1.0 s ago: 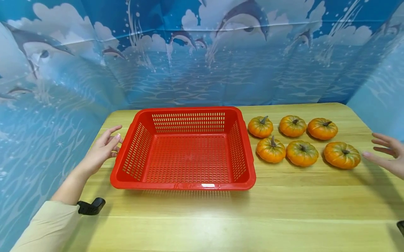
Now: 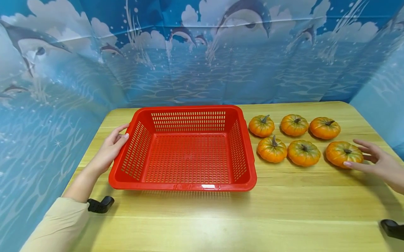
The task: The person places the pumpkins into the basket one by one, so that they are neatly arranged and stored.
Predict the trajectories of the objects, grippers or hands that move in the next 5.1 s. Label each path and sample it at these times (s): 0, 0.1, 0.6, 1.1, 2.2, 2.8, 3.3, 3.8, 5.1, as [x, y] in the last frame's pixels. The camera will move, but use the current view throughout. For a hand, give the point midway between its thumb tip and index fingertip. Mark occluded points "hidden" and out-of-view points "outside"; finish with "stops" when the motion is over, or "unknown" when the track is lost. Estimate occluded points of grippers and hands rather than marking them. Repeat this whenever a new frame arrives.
small orange pumpkin: [344, 155] [344, 155] [341, 152] [348, 142] [323, 120] [284, 106] [254, 101] [227, 100] [182, 116]
right hand: [354, 148] [352, 148] [349, 147] [355, 136] [332, 113] [293, 102] [263, 97] [236, 96] [189, 113]

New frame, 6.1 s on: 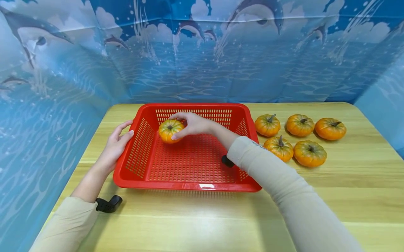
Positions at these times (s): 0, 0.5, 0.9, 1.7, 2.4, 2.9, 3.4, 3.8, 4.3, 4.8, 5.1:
small orange pumpkin: [171, 131] [167, 136] stops
right hand: [177, 128] [172, 134] [168, 134] [171, 131] [176, 116] [195, 105] [221, 98] [244, 99] [272, 105] [301, 117] [315, 125]

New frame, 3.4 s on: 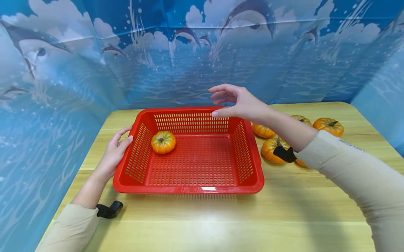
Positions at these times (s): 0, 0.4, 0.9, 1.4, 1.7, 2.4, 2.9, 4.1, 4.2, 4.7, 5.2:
small orange pumpkin: [302, 161] [302, 161] [302, 161] [302, 161] [302, 161] [302, 161] [302, 161] [308, 153] [308, 153] [309, 151] [313, 147]
right hand: [217, 102] [239, 102] [267, 107] [296, 118] [310, 125] [323, 139] [322, 147] [317, 149] [317, 149] [319, 148] [323, 144]

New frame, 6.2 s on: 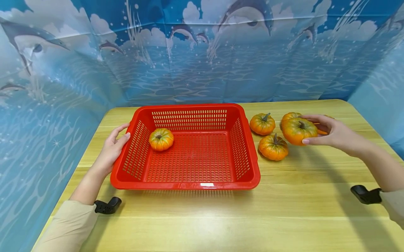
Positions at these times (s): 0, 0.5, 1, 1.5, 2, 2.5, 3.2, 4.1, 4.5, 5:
small orange pumpkin: [300, 132] [288, 124] [274, 112] [259, 102] [238, 100] [219, 102] [200, 105] [185, 123] [186, 128] [187, 133]
right hand: [309, 128] [296, 121] [282, 109] [267, 99] [246, 97] [227, 98] [206, 101] [191, 119] [191, 124] [191, 131]

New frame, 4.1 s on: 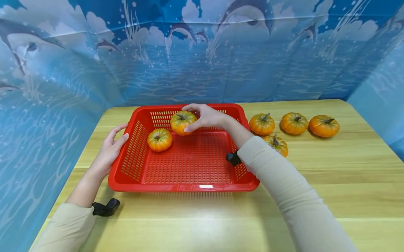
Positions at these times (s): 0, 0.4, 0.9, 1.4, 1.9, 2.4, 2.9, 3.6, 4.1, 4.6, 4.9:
small orange pumpkin: [184, 123] [184, 129] [185, 134] [184, 138] stops
right hand: [189, 119] [190, 125] [190, 131] [189, 135] [189, 134] [189, 130] [190, 115] [207, 102] [229, 100] [263, 98] [279, 106]

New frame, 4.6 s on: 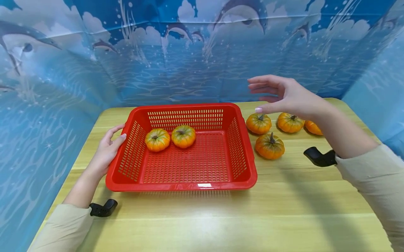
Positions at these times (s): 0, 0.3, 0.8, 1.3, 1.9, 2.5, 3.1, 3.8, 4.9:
small orange pumpkin with long stem: [270, 146] [270, 146] [270, 146] [270, 146] [270, 146] [268, 145] [268, 145] [266, 141] [268, 115]
right hand: [258, 96] [274, 104] [287, 121] [290, 134] [284, 141] [280, 144] [279, 144] [279, 138] [280, 112]

